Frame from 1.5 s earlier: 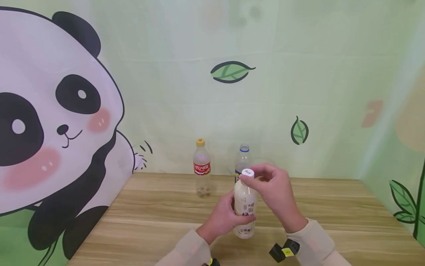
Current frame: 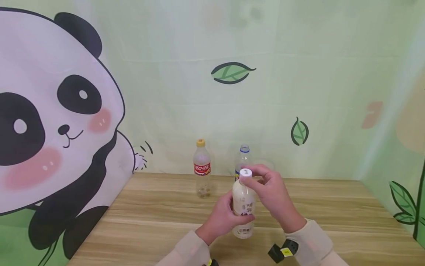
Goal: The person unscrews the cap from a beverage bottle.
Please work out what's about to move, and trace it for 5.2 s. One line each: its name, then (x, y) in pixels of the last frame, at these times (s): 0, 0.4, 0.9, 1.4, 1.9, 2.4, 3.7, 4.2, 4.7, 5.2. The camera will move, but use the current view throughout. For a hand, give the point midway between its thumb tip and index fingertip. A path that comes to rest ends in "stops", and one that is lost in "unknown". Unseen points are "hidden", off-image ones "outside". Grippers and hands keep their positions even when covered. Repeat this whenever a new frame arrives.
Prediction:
cream-colored drink bottle: (244, 208) (244, 208) (244, 208) (243, 208) (244, 208) (244, 208) (248, 207) (258, 194) (274, 187) (280, 179)
white bottle cap: (246, 174) (247, 174) (247, 173) (247, 173) (247, 175) (246, 174) (252, 172) (270, 181) (284, 212) (280, 223)
left hand: (247, 200) (247, 200) (247, 200) (247, 200) (248, 199) (247, 200) (251, 198) (258, 187) (272, 183) (275, 174)
right hand: (236, 169) (239, 169) (238, 169) (238, 167) (238, 171) (236, 169) (242, 168) (259, 178) (273, 206) (270, 219)

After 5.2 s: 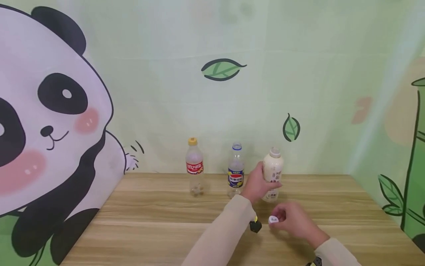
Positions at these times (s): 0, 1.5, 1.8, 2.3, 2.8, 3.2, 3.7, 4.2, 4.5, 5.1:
left hand: (268, 171) (261, 176) (259, 181) (257, 190) (238, 191) (219, 185) (198, 175) (194, 165) (193, 161) (198, 160)
right hand: (263, 216) (266, 213) (266, 207) (260, 201) (242, 194) (225, 188) (211, 173) (199, 156) (196, 144) (190, 137)

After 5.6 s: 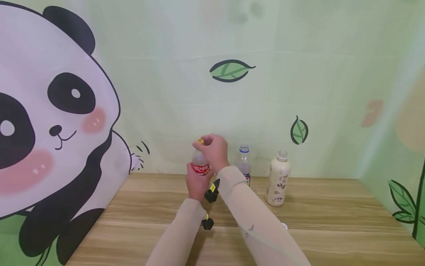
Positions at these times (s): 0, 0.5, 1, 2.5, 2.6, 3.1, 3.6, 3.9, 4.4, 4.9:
clear cola bottle with red label: (201, 169) (201, 170) (201, 170) (213, 182) (217, 186) (237, 207) (246, 218) (248, 221) stops
yellow bottle cap: (201, 141) (201, 142) (201, 141) (210, 148) (215, 151) (239, 168) (247, 177) (250, 181) stops
left hand: (204, 163) (204, 163) (203, 163) (216, 175) (220, 179) (240, 200) (249, 211) (252, 215) (254, 214) (252, 211)
right hand: (196, 141) (196, 141) (196, 141) (204, 149) (209, 152) (230, 167) (238, 177) (241, 180) stops

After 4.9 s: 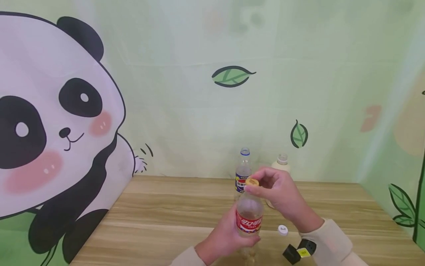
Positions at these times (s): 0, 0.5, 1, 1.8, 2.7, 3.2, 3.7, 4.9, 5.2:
right hand: (242, 181) (241, 182) (241, 180) (239, 179) (240, 177) (239, 177) (238, 178) stops

